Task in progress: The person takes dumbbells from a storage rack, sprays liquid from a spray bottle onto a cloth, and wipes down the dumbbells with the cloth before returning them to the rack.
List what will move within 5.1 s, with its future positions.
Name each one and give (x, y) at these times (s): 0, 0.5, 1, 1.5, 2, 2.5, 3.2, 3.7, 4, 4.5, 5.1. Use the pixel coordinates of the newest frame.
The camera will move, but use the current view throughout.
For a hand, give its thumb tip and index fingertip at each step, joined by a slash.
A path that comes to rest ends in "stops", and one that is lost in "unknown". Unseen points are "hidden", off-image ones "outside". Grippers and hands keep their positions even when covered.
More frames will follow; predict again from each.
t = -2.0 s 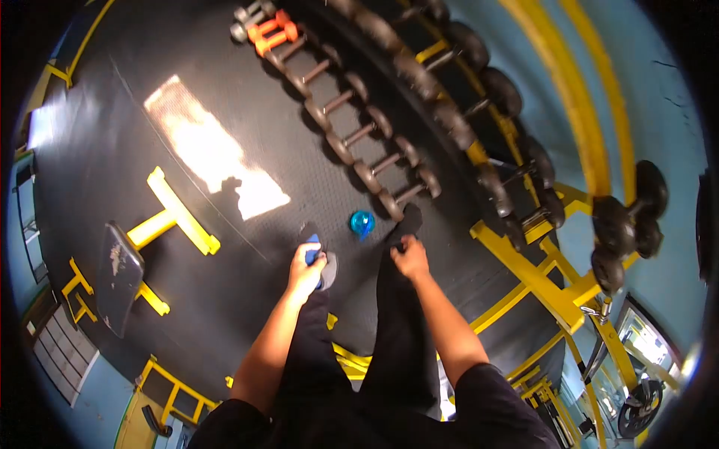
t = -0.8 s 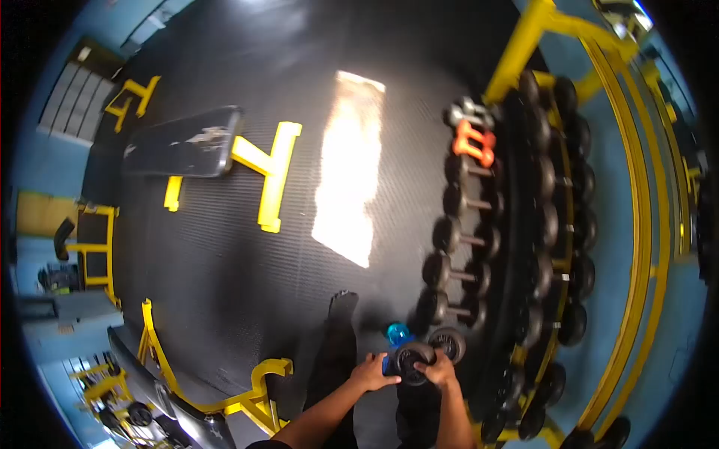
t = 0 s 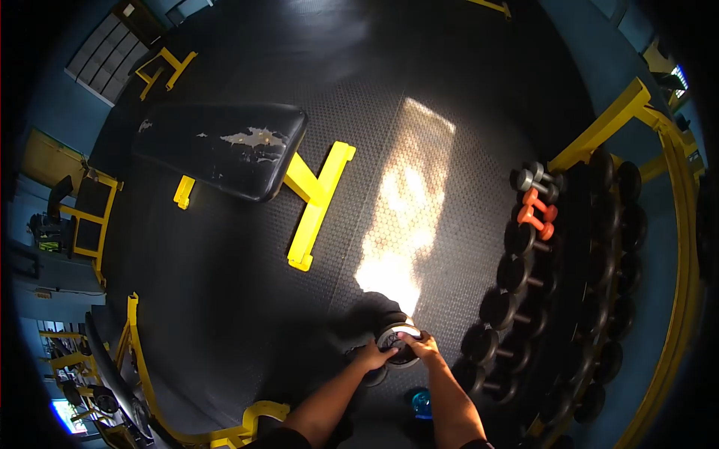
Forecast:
blue spray bottle: (421, 403) (421, 403) (424, 405) (434, 414) outside (422, 444) (441, 405) (431, 386) (430, 376) (431, 383) (431, 387)
gray and blue cloth: (373, 373) (357, 370) (381, 387) outside outside outside (359, 378) (356, 377) (355, 377) (361, 378) (372, 390)
left hand: (397, 351)/(374, 338) (366, 369)/(358, 354) (393, 379)/(387, 363) (423, 448)/(431, 418) outside outside/(419, 436) (392, 371)/(377, 353) (391, 370)/(378, 354) (391, 370)/(378, 353) (389, 371)/(378, 353) (383, 380)/(371, 361)
right hand: (399, 337)/(413, 336) (419, 387)/(443, 379) (428, 409)/(439, 405) (447, 419)/(456, 410) outside outside/(414, 425) (431, 398)/(431, 388) (417, 379)/(419, 372) (412, 368)/(413, 362) (413, 379)/(415, 373) (413, 383)/(415, 372)

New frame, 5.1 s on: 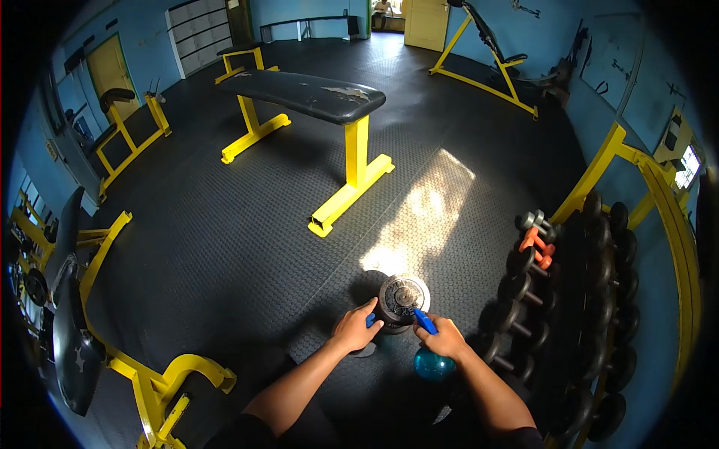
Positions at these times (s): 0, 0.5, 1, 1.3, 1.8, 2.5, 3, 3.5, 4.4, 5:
blue spray bottle: (433, 355) (438, 330) (433, 309) (432, 315) (409, 281) stops
gray and blue cloth: (364, 339) (369, 324) (361, 317) (364, 318) (379, 319) (410, 282) (401, 291) (399, 303) (396, 298) (401, 294)
left hand: (382, 323)/(374, 298) (379, 312)/(372, 302) (363, 309)/(362, 297) (365, 304)/(362, 298) (396, 293)/(396, 286) (376, 302)/(377, 296) (381, 300)/(385, 312) (365, 300)/(357, 302) (372, 304)/(363, 298) (356, 288)/(345, 282)
right hand: (418, 331)/(420, 325) (428, 318)/(447, 305) (429, 310)/(434, 304) (436, 313)/(443, 305) (400, 321)/(394, 295) (415, 313)/(423, 297) (381, 299)/(408, 278) (408, 328)/(408, 311) (406, 289)/(426, 279) (378, 313)/(371, 295)

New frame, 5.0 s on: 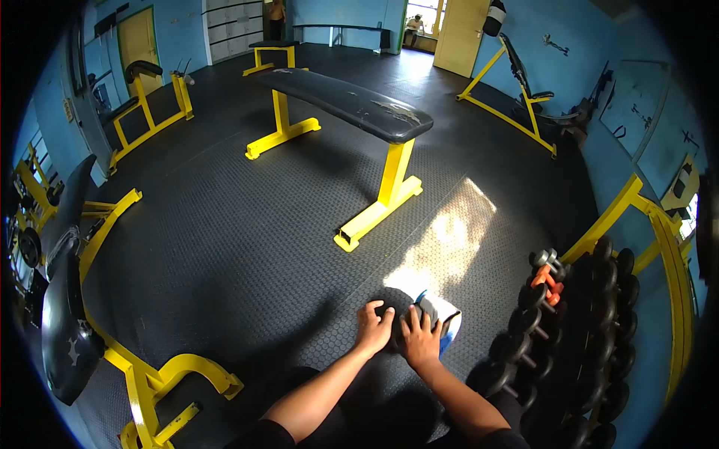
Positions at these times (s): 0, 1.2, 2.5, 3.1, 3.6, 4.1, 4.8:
dark metal dumbbell: hidden hidden (410, 371) (405, 347) (408, 341) stops
blue spray bottle: (422, 299) (422, 299) (422, 299) (422, 299) (422, 299) (425, 307) (419, 368)
gray and blue cloth: (433, 320) (429, 341) (395, 390) (401, 370) (408, 343) (378, 360) (388, 389)
left hand: (393, 311)/(380, 303) (438, 309)/(423, 312) (415, 353)/(407, 357) (391, 339)/(377, 342) (429, 364)/(412, 329) (376, 334)/(373, 350) (410, 393)/(405, 351)
right hand: (408, 337)/(403, 318) (439, 314)/(434, 315) (412, 366)/(397, 369) (426, 341)/(430, 334) (409, 347)/(418, 318) (430, 317)/(438, 300) (416, 370)/(416, 346)

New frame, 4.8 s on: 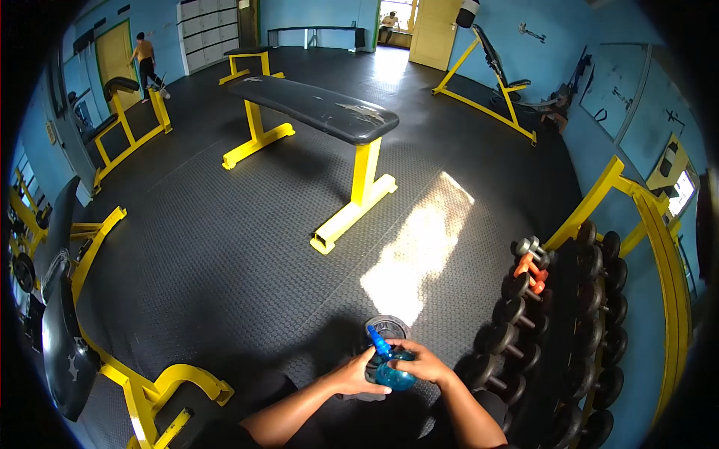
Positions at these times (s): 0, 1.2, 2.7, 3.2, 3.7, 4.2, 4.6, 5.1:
blue spray bottle: (393, 366) (417, 397) (419, 338) stops
gray and blue cloth: (365, 387) (348, 373) (356, 370) (374, 370) (395, 323) (389, 340) (397, 363) (419, 372)
left hand: (387, 391)/(380, 349) (369, 359)/(351, 351) (363, 365)/(363, 352) (365, 362)/(364, 349) (367, 297)/(370, 286) (367, 360)/(366, 344) (384, 378)/(376, 366) (398, 405)/(400, 395)
right hand: (389, 368)/(389, 344) (401, 379)/(400, 375) (425, 340)/(432, 326) (380, 364)/(382, 347) (401, 304)/(413, 286) (421, 355)/(427, 347) (426, 349)/(450, 334) (443, 369)/(455, 376)

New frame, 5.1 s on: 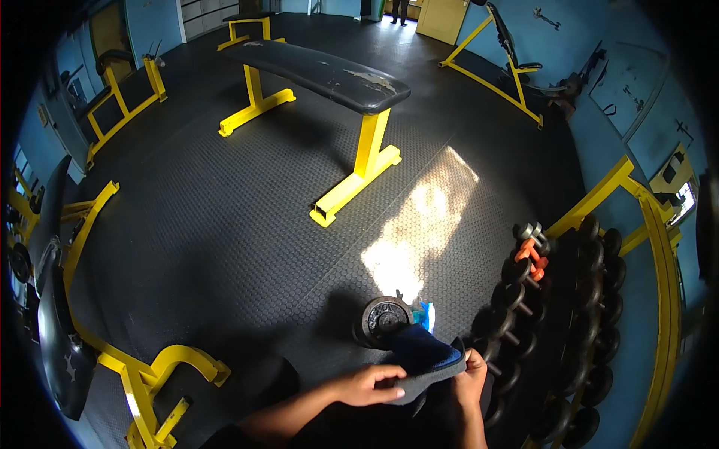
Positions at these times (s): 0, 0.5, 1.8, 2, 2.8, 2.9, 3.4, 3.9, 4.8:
dark metal dumbbell: (383, 321) (383, 321) (383, 321) (383, 321) (383, 321) (383, 321) (383, 321) (387, 323) (353, 317)
gray and blue cloth: (425, 361) (388, 322) (395, 325) (386, 324) (386, 322) (384, 324) (378, 363) (460, 373) (435, 377)
left hand: (403, 396)/(405, 385) (360, 321)/(361, 314) (347, 295)/(338, 286) (334, 289)/(331, 285) (373, 315)/(366, 301) (370, 318)/(363, 302) (390, 366)/(382, 368) (391, 339)/(408, 321) (340, 323)/(320, 284)
right hand: (448, 359)/(459, 367) (387, 329)/(410, 306) (355, 310)/(366, 302) (348, 360)/(357, 344) (383, 341)/(406, 344) (381, 341)/(404, 349) (394, 357)/(397, 350) (482, 384)/(496, 382) (473, 363)/(451, 354)

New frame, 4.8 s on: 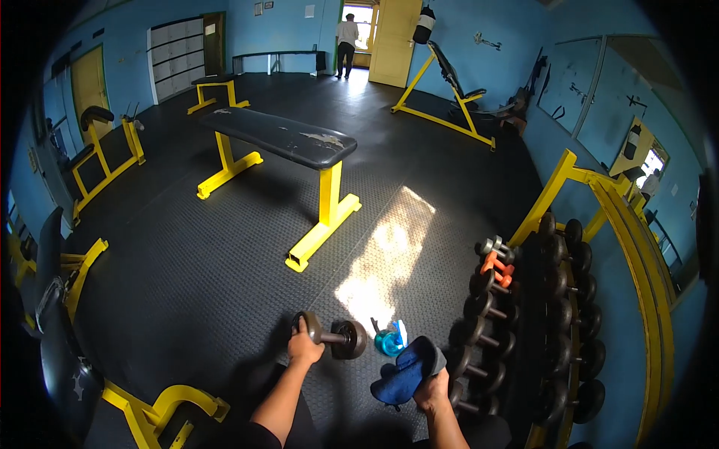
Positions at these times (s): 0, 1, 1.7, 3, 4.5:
dark metal dumbbell: (330, 337) (328, 353) (316, 331) (320, 340) (318, 328)
gray and blue cloth: (407, 372) (381, 367) (359, 363) (302, 358) (321, 369)
left hand: (321, 346)/(299, 314) (315, 369)/(303, 349) (310, 335)/(305, 339) (282, 323)/(299, 334) (298, 323)/(313, 332)
right hand: (437, 353)/(417, 350) (401, 360)/(388, 360) (346, 343)/(357, 343) (300, 368)/(303, 356) (325, 372)/(321, 368)

